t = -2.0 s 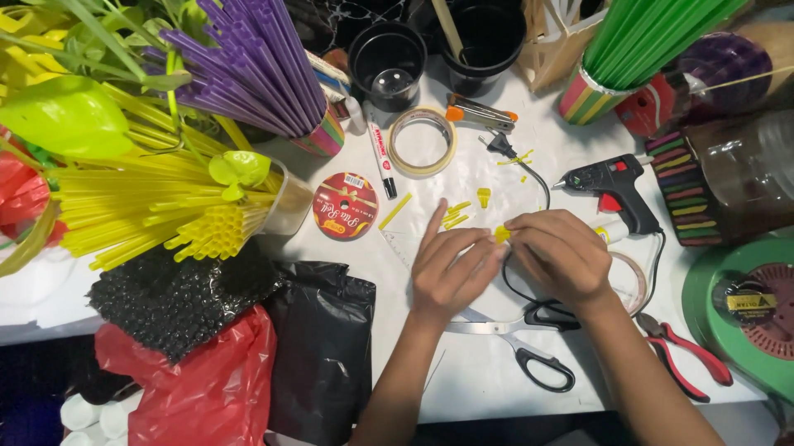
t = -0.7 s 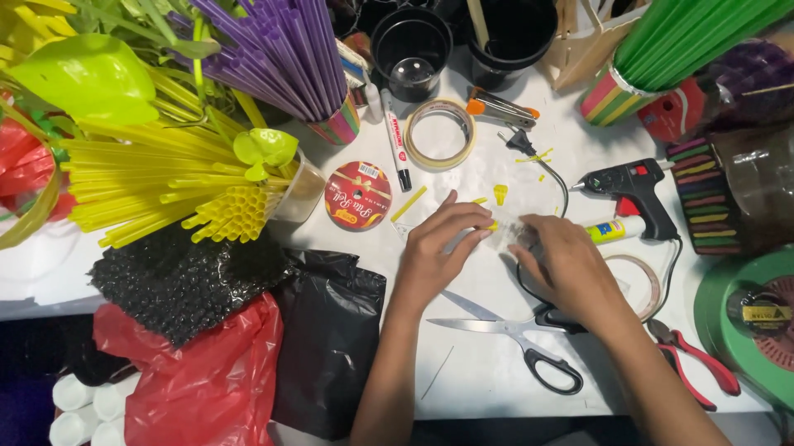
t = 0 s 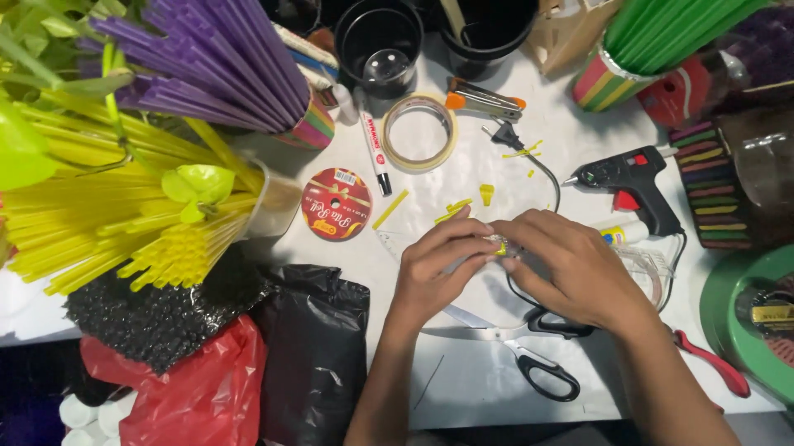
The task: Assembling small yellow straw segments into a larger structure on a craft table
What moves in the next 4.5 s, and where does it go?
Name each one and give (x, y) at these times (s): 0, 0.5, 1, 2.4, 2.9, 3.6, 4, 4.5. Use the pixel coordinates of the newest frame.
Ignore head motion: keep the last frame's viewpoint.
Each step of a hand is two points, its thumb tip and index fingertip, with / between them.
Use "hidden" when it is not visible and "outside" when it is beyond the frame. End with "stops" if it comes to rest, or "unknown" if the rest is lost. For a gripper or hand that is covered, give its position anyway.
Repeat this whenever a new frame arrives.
small yellow straw assembly: (501, 249) (508, 253) (498, 251) (514, 242) (517, 242) (513, 236) stops
clear plastic ruler: (509, 247) (511, 250) (503, 250) (501, 235) (501, 239) (498, 233) (500, 233) (498, 227)
left hand: (495, 254)/(499, 246) (499, 258)/(505, 254) (494, 261)/(496, 256) (499, 256)/(469, 247) (501, 256)/(476, 257) (504, 255)/(477, 254) (496, 257)/(471, 249) (495, 251)/(465, 253)

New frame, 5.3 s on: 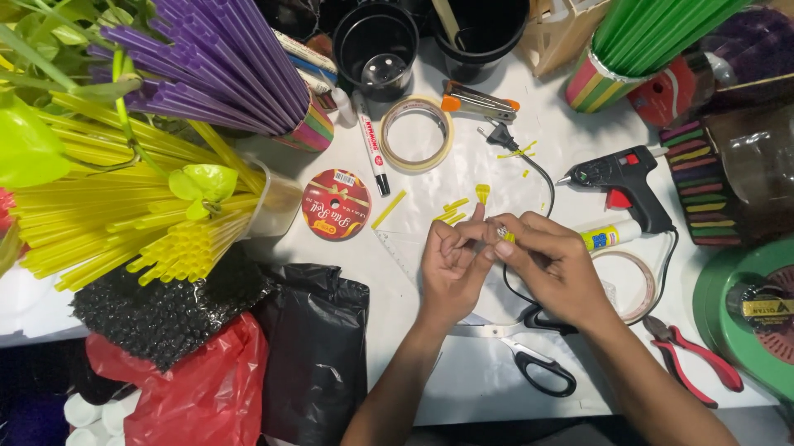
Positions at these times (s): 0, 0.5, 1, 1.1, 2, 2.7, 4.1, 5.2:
left hand: (495, 246)/(454, 254) (500, 249)/(462, 257) (500, 248)/(461, 258) (498, 249)/(460, 258) (493, 243)/(457, 256) (500, 245)/(501, 234) (490, 242)/(496, 235) (493, 242)/(496, 242)
right hand: (500, 245)/(488, 230) (497, 245)/(482, 241) (501, 243)/(488, 234) (499, 242)/(488, 235) (498, 243)/(489, 234) (499, 235)/(493, 209) (496, 243)/(487, 230) (498, 244)/(483, 225)

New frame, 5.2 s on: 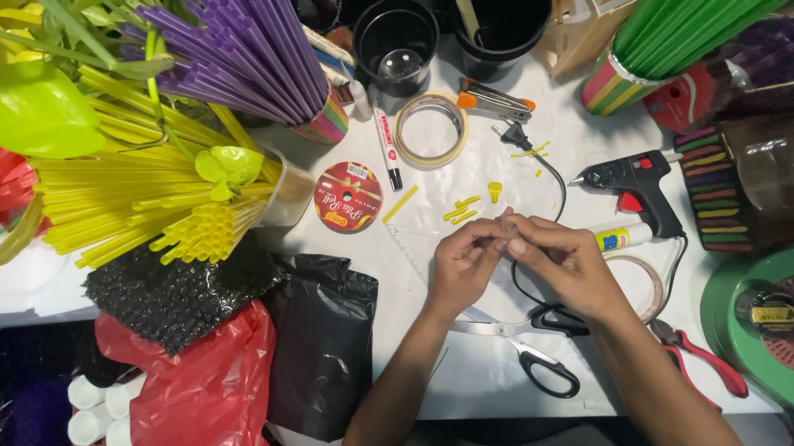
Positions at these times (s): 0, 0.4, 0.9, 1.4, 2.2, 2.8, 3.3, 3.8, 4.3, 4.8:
small yellow straw assembly: hidden hidden hidden (522, 262) (519, 254) (513, 235) (521, 237) (519, 239) (512, 247) (509, 246)
clear plastic ruler: (509, 228) (509, 232) (518, 250) (515, 243) (513, 237) (574, 230) (525, 217) (514, 224) (510, 227) (534, 234)
left hand: (505, 240)/(508, 239) (510, 242)/(510, 240) (519, 265)/(518, 257) (520, 255)/(521, 251) (514, 248)/(517, 248) (501, 237)/(504, 230) (507, 239)/(510, 237) (505, 239)/(505, 233) (512, 247)/(513, 245) (499, 240)/(503, 240)
right hand: (510, 242)/(495, 222) (512, 244)/(495, 234) (515, 272)/(506, 230) (517, 250)/(505, 224) (514, 240)/(499, 227) (533, 246)/(542, 198) (536, 217)/(535, 201) (503, 231)/(513, 202) (515, 233)/(502, 234) (531, 231)/(534, 280)

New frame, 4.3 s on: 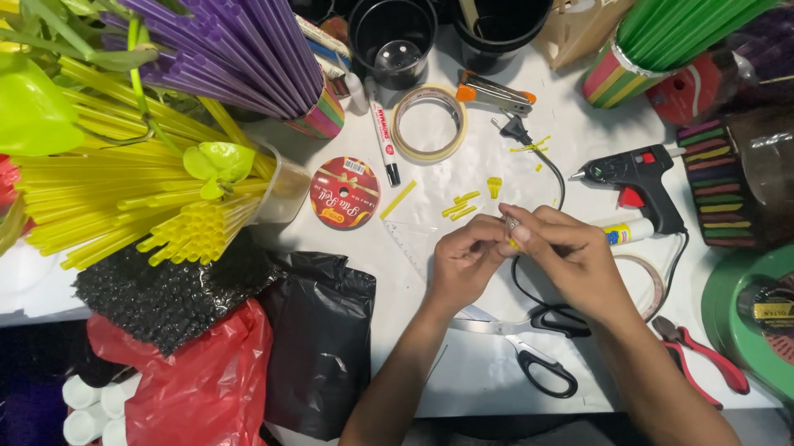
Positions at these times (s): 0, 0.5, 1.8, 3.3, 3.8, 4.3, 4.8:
small yellow straw assembly: (512, 244) (509, 243) (521, 248) (524, 225) (518, 243) (526, 231) (526, 231)
clear plastic ruler: (510, 224) (535, 231) hidden (506, 217) (508, 235) (506, 218) (508, 227)
right hand: (515, 230)/(502, 232) (532, 229)/(535, 278) (521, 224)/(505, 265) (504, 231)/(510, 236) (510, 246)/(507, 239) (501, 232)/(517, 234) (511, 231)/(512, 246)

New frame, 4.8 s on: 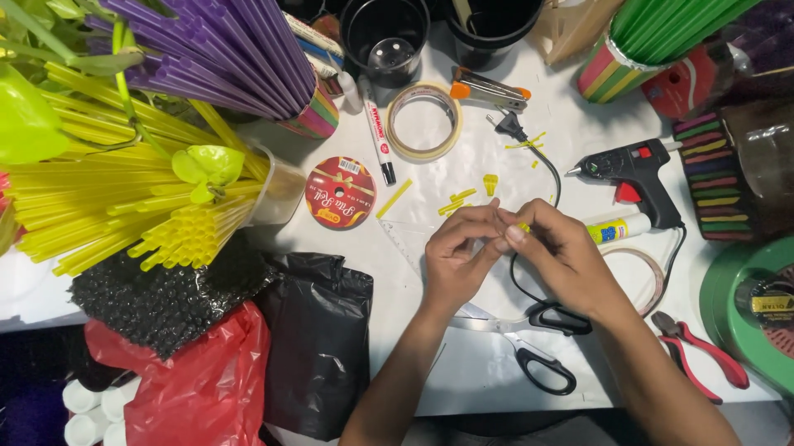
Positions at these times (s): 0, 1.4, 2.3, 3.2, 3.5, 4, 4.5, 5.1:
small yellow straw assembly: (522, 228) hidden hidden hidden hidden (515, 261) (522, 262) (508, 231)
clear plastic ruler: (504, 224) (512, 230) (511, 247) hidden hidden hidden hidden (549, 226)
left hand: (512, 237)/(506, 234) (509, 244)/(501, 237) (516, 258)/(505, 247) (514, 252)/(508, 246) (515, 251)/(506, 246) (512, 249)/(504, 244) (516, 254)/(509, 249) (497, 241)/(495, 237)
right hand: (507, 228)/(509, 243) (509, 240)/(490, 206) (513, 254)/(501, 218) (513, 255)/(501, 219) (511, 253)/(501, 218) (510, 250)/(503, 219) (517, 249)/(499, 223) (559, 208)/(534, 188)

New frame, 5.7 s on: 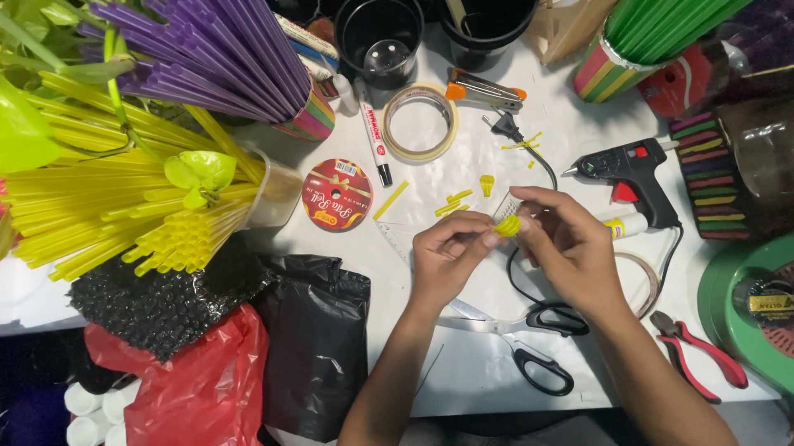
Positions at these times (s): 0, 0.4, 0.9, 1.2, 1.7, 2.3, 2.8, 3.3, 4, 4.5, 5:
small yellow straw assembly: (507, 227) (508, 228) (504, 232) (505, 237) (507, 244) (510, 242) hidden hidden hidden (501, 252) (502, 227)
clear plastic ruler: (507, 208) (502, 207) (507, 214) (505, 213) (501, 222) (503, 227) hidden hidden hidden (513, 255) (562, 230)
left hand: (495, 238)/(492, 233) (500, 235)/(497, 230) (500, 240)/(495, 235) (504, 240)/(501, 236) (504, 246)/(503, 241) (506, 244)/(502, 239) (509, 246)/(503, 241) (508, 245)/(503, 242) (503, 244)/(498, 241) (502, 248)/(499, 245) (493, 237)/(489, 232)
right hand: (522, 223)/(517, 191) (520, 223)/(511, 192) (514, 223)/(512, 195) (511, 223)/(507, 200) (508, 229)/(499, 208) (511, 229)/(504, 204) (511, 240)/(507, 212) (507, 245)/(503, 218) (505, 254)/(503, 221) (500, 289)/(498, 221) (526, 242)/(528, 205)

